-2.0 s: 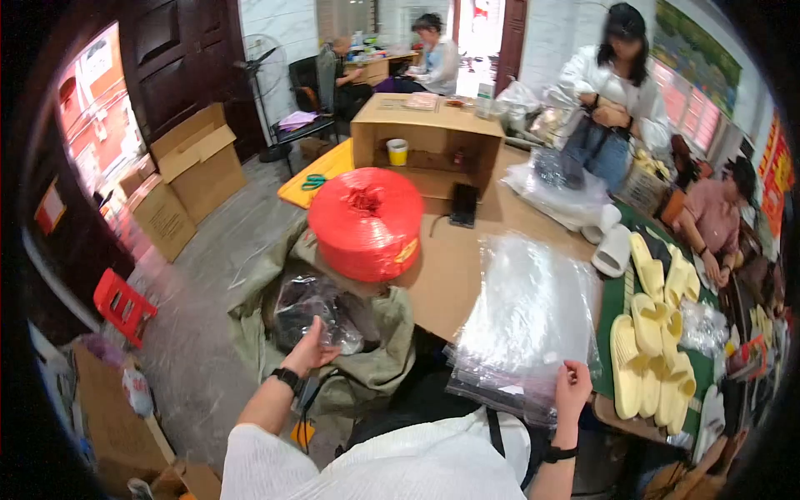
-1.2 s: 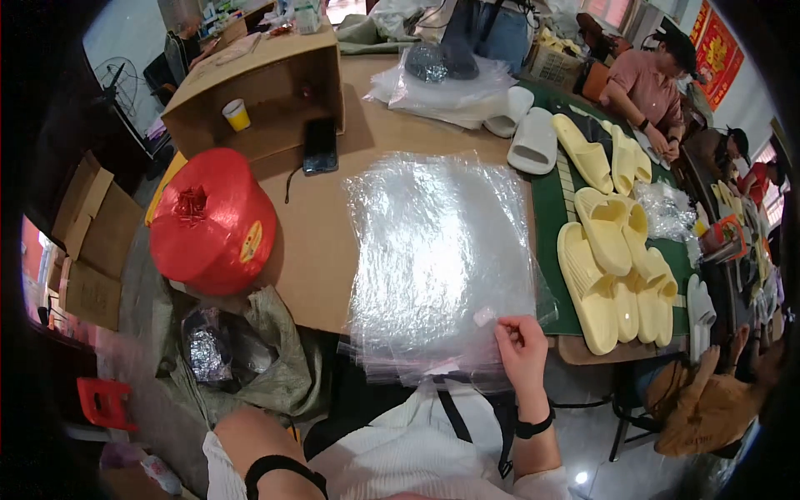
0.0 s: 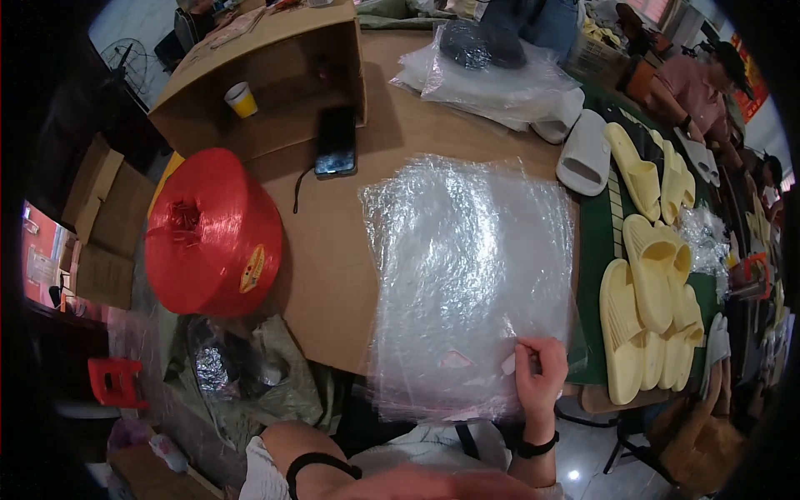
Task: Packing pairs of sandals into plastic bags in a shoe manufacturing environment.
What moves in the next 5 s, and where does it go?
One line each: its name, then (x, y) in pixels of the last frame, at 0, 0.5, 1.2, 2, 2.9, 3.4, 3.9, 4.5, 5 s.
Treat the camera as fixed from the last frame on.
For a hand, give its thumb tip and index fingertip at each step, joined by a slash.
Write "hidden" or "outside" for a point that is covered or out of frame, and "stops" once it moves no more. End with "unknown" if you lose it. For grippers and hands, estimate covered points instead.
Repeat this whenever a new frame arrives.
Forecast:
left hand: outside outside (447, 459)/(522, 463) (270, 103)/(274, 99) (335, 84)/(330, 76) (265, 97)/(265, 95) (310, 84)/(308, 74) (319, 62)/(313, 53) (321, 59)/(318, 48)

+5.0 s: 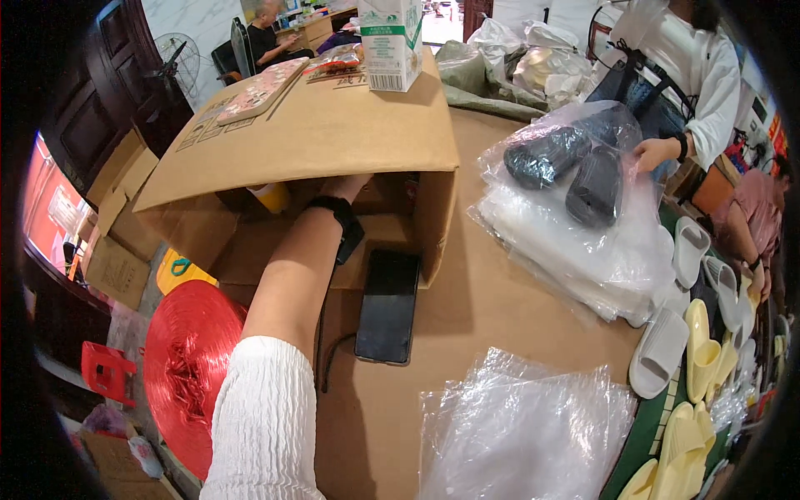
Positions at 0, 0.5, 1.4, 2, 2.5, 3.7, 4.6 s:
left hand: (383, 143)/(380, 126) (397, 148)/(393, 133) (399, 162)/(391, 151) (374, 192)/(364, 183) (342, 147)/(348, 154) (331, 171)/(324, 156) (392, 202)/(385, 200)

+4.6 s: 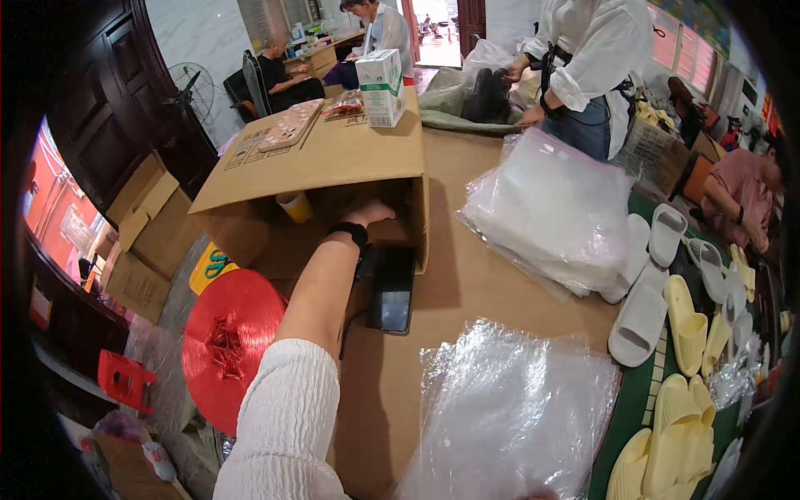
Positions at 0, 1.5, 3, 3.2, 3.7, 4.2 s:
left hand: (397, 213)/(391, 213) (379, 188)/(378, 198) (216, 378)/(234, 362) (188, 455)/(188, 436) (282, 311)/(302, 294) (359, 183)/(361, 186)

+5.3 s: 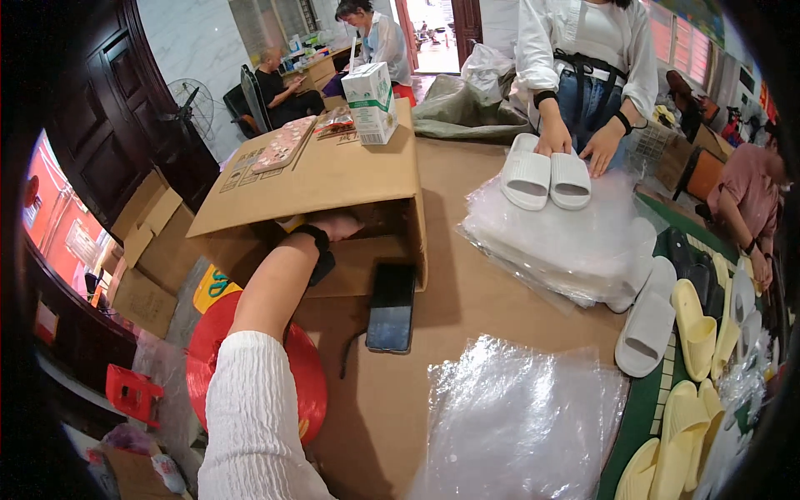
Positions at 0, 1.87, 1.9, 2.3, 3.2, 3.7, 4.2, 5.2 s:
left hand: (359, 222)/(347, 230) (354, 213)/(352, 198) (339, 209)/(334, 194) (316, 238)/(301, 219) (320, 230)/(304, 204) (367, 227)/(363, 223) (348, 224)/(350, 223) (359, 328)/(367, 334)

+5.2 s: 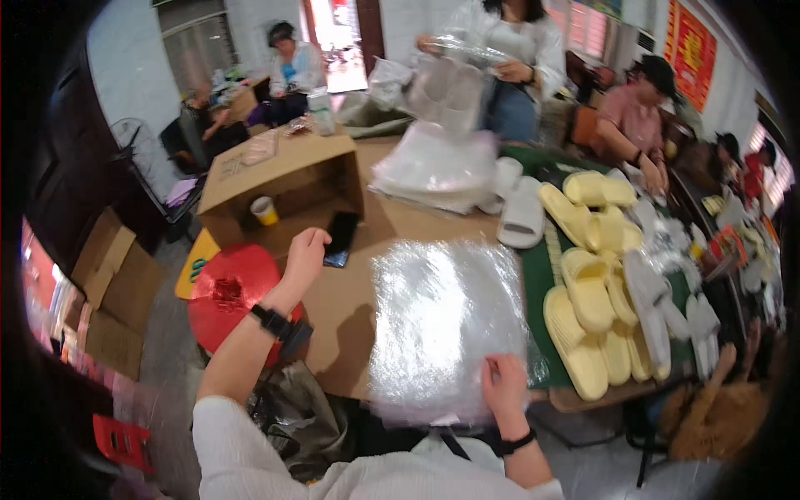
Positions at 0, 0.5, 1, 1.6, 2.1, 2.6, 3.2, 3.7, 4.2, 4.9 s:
light gray slide sandal: (648, 304) (648, 304) (648, 304) (648, 304) (648, 304) (648, 301) (666, 254) (421, 352) (455, 345) (506, 358)
light gray slide sandal: (674, 316) (674, 316) (674, 316) (674, 316) (674, 316) (674, 316) (672, 285) (488, 320) (493, 310) (546, 323)
left hand: (324, 236)/(329, 242) (339, 356)/(377, 348) (329, 387)/(352, 378) (336, 410)/(349, 406) (371, 398)/(373, 394) (429, 395)/(428, 368) (430, 394)/(428, 366) (430, 396)/(428, 369) (434, 394)/(432, 366) (417, 389)/(421, 365)
right hand: (490, 367)/(492, 363) (425, 404)/(425, 394) (383, 424)/(384, 419) (360, 307)/(369, 299) (569, 358)/(567, 351) (633, 294)/(651, 295) (642, 283)/(654, 271) (411, 372)/(424, 361) (472, 337)/(486, 318) (535, 347)/(541, 341)

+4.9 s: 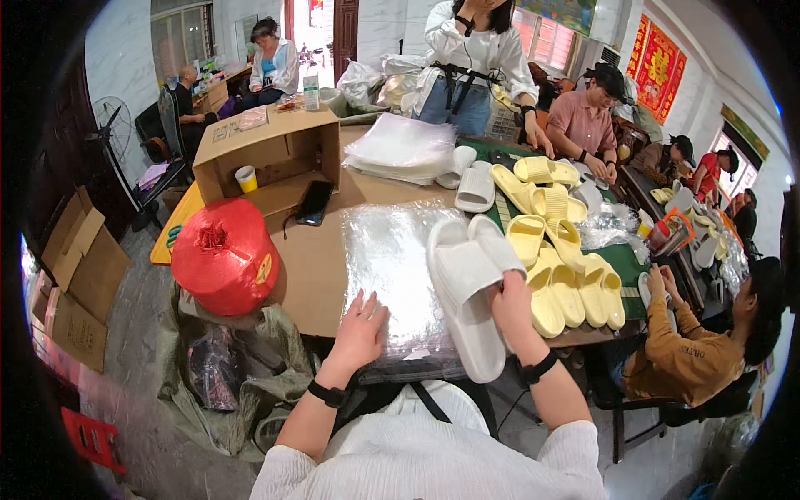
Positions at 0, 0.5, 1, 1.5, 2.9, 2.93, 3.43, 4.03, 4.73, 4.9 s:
light gray slide sandal: (466, 295) (456, 302) (509, 362) (447, 380) (394, 270) (395, 271) (394, 285) (397, 279) stops
light gray slide sandal: (499, 259) (491, 265) (541, 328) (493, 345) (440, 267) (442, 268) (442, 281) (446, 277) stops
clear plastic bag: (402, 282) (402, 282) (410, 274) (413, 267) (420, 283) stops
left hand: (386, 336)/(388, 311) (405, 339)/(404, 320) (393, 310)/(392, 307) (407, 316)/(414, 300) (393, 360)/(412, 348) (389, 361)/(407, 347) (356, 328)/(357, 347) (348, 328)/(357, 329) (361, 342)/(363, 336) (361, 340)/(363, 336)
right hand: (491, 286)/(497, 281) (484, 298)/(485, 293) (529, 358)/(533, 337) (479, 380)/(483, 372) (409, 286)/(420, 271) (406, 293)/(418, 274) (507, 325)/(503, 338) (495, 318)/(490, 320) (448, 335)/(458, 307) (419, 346)/(428, 314)

